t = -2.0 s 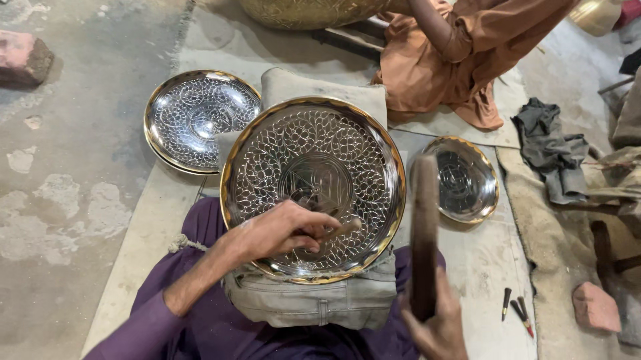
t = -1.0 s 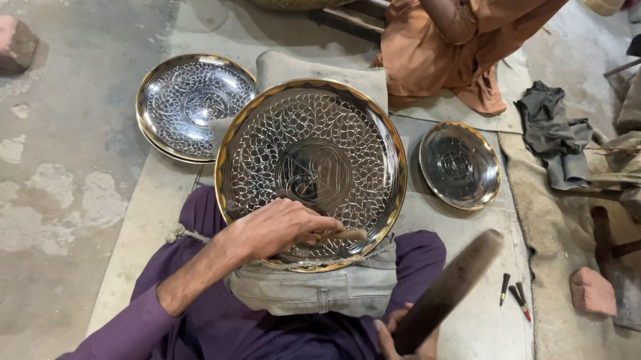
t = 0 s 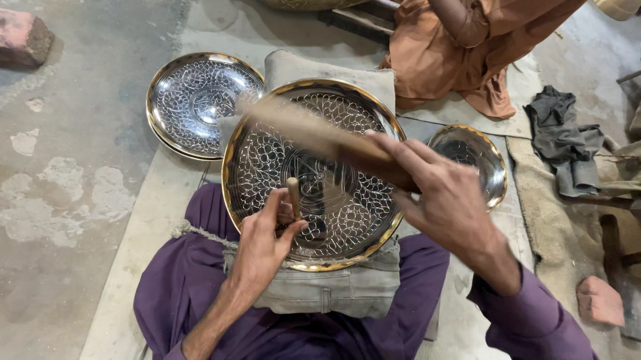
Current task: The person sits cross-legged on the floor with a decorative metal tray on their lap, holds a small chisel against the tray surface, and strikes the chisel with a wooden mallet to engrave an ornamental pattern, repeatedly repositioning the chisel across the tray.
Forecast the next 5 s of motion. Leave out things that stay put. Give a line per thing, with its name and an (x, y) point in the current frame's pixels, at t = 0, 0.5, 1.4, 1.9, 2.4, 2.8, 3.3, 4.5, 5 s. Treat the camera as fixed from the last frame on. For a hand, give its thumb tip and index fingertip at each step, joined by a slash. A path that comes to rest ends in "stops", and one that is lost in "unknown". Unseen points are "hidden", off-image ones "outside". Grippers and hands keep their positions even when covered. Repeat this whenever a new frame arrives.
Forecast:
small chisel: (294, 201) (315, 203) (327, 207) (296, 196) (297, 199) (293, 201) (287, 203) (348, 243) (337, 220)
flat wooden mallet: (335, 144) (395, 153) (402, 267) (381, 191) (359, 133) (360, 167) (365, 173) (394, 276) (395, 249)
left hand: (306, 222)/(295, 199) (313, 225)/(318, 198) (315, 231)/(332, 198) (299, 221)/(291, 186) (302, 225)/(294, 193) (300, 224)/(289, 193) (301, 225)/(282, 196) (322, 242)/(344, 234) (314, 238)/(334, 211)
right hand: (397, 190)/(374, 138) (414, 215)/(408, 166) (413, 315)/(421, 270) (418, 238)/(417, 191) (402, 191)/(383, 145) (401, 186)/(377, 141) (402, 188)/(369, 142) (395, 314)/(413, 290) (412, 297)/(420, 265)

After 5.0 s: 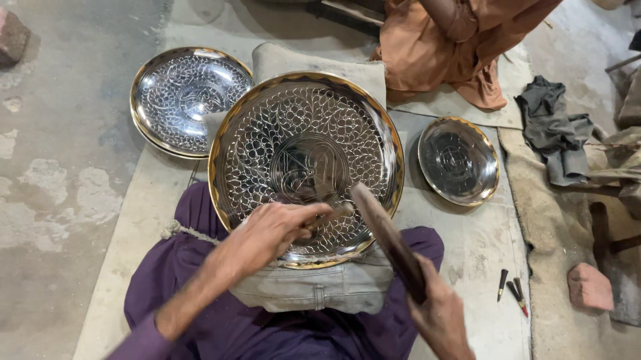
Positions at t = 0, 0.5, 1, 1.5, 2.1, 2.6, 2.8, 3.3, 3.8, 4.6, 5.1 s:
small chisel: (330, 216) (290, 201) (296, 201) (326, 211) (334, 224) (295, 197) (280, 206) (276, 205) (270, 209) (269, 195) (337, 224)
flat wooden mallet: (390, 243) (369, 150) (344, 143) (429, 202) (432, 256) (409, 261) (401, 226) (333, 140) (301, 143) (356, 172) (406, 237)
left hand: (308, 235)/(327, 207) (299, 225)/(287, 194) (305, 226)/(297, 198) (311, 238)/(326, 206) (313, 243)/(336, 211) (291, 222)/(295, 193) (293, 228)/(278, 195) (290, 226)/(272, 197) (290, 227)/(269, 206) (286, 210)/(271, 183) (315, 241)/(339, 216)
right hand: (407, 290)/(415, 258) (408, 204)/(398, 151) (394, 187)/(377, 135) (418, 240)/(428, 200) (415, 284)/(425, 241) (414, 305)/(421, 262) (409, 273)/(422, 230) (387, 192)/(367, 146) (369, 174)/(336, 142) (399, 216)/(404, 175) (411, 274)/(428, 238)

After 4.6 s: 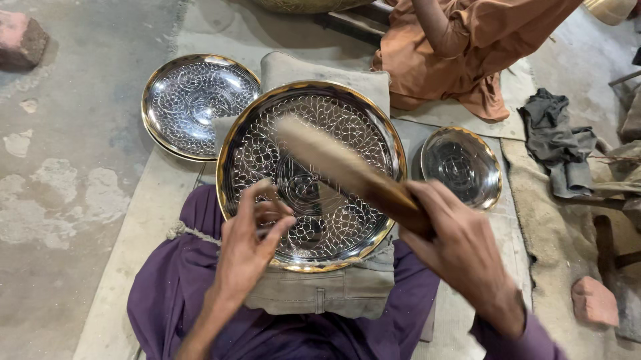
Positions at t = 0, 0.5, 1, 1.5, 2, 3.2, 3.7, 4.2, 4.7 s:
small chisel: (272, 199) (338, 229) (341, 241) (335, 227) (309, 207) (313, 214) (334, 226) (341, 243) (339, 257)
flat wooden mallet: (359, 178) (407, 245) (395, 263) (405, 245) (383, 215) (359, 175) (433, 237) (445, 287) (388, 312)
left hand: (289, 215)/(275, 187) (317, 246)/(341, 222) (315, 251)/(345, 233) (318, 243)/(336, 212) (305, 231)/(310, 202) (311, 239)/(312, 208) (318, 253)/(332, 220) (312, 252)/(346, 233) (308, 251)/(344, 245)
right hand: (401, 223)/(406, 182) (412, 283)/(430, 247) (410, 294)/(426, 262) (410, 279)/(425, 243) (415, 250)/(407, 207) (405, 211)/(394, 165) (415, 270)/(429, 233) (397, 320)/(418, 292) (371, 343)/(401, 326)

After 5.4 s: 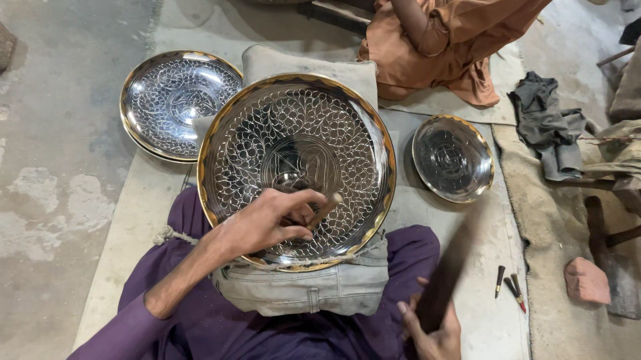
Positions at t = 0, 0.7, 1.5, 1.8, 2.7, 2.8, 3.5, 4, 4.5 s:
small chisel: (322, 212) (335, 235) (306, 206) (284, 204) (286, 206) (289, 205) (322, 216) (333, 231) (331, 241)
flat wooden mallet: (453, 270) (425, 261) (370, 163) (346, 155) (324, 173) (326, 142) (423, 206) (421, 272) (384, 279)
left hand: (311, 237)/(325, 202) (311, 245)/(340, 223) (298, 231)/(305, 198) (296, 227)/(282, 196) (297, 229)/(283, 199) (300, 231)/(286, 200) (310, 243)/(324, 209) (306, 250)/(333, 217) (306, 250)/(334, 231)
right hand: (403, 308)/(428, 276) (395, 293)/(411, 273) (400, 230)/(405, 183) (387, 214)/(395, 169) (384, 185)/(349, 139) (384, 191)/(359, 146) (413, 253)/(422, 212) (407, 301)/(419, 263) (391, 324)/(408, 288)

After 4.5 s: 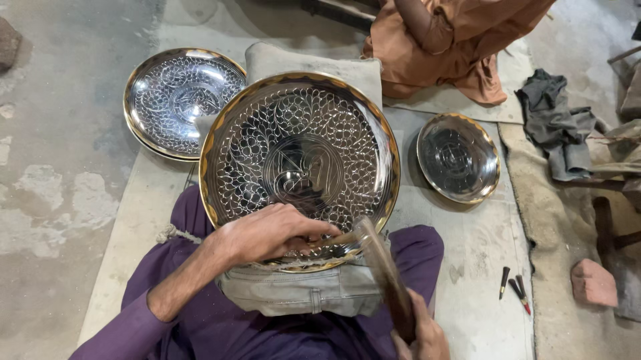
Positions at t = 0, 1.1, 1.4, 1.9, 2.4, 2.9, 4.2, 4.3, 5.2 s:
small chisel: (334, 241) (340, 230) (342, 232) (323, 209) (290, 201) (282, 204) (320, 211) (324, 213) (335, 233)
flat wooden mallet: (387, 279) (415, 253) (429, 267) (430, 202) (363, 177) (329, 139) (419, 195) (387, 204) (390, 245)
left hand: (308, 250)/(336, 230) (316, 243)/(346, 223) (314, 240)/(341, 219) (308, 232)/(320, 198) (298, 223)/(290, 194) (299, 225)/(279, 198) (310, 235)/(319, 200) (312, 238)/(323, 204) (311, 245)/(340, 221)
right hand: (393, 323)/(411, 288) (413, 294)/(436, 258) (410, 285)/(433, 257) (414, 242)/(430, 202) (408, 206)/(386, 157) (386, 183)/(359, 137) (415, 232)/(413, 187) (415, 235)/(415, 194) (408, 280)/(417, 254)

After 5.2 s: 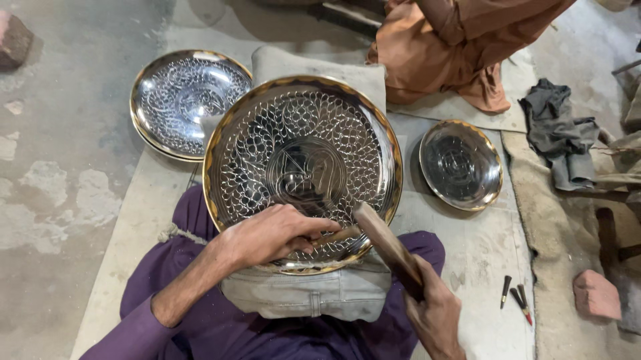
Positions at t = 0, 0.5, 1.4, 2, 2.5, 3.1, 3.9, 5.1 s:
small chisel: (337, 236) (335, 239) (344, 235) (326, 211) (302, 198) (286, 204) (302, 201) (333, 222)
flat wooden mallet: (391, 250) (391, 258) (408, 253) (438, 198) (373, 124) (335, 161) (347, 156) (437, 208)
left hand: (312, 248)/(342, 224) (309, 247)/(336, 228) (320, 242)/(348, 223) (310, 235)/(323, 200) (303, 224)/(298, 191) (301, 224)/(286, 197) (308, 228)/(299, 196) (317, 241)/(332, 207)
right hand: (408, 286)/(417, 260) (411, 297)/(415, 269) (408, 278)/(426, 258) (414, 248)/(421, 207) (396, 194)/(379, 146) (396, 195)/(372, 143) (405, 191)/(378, 149) (416, 257)/(418, 221)

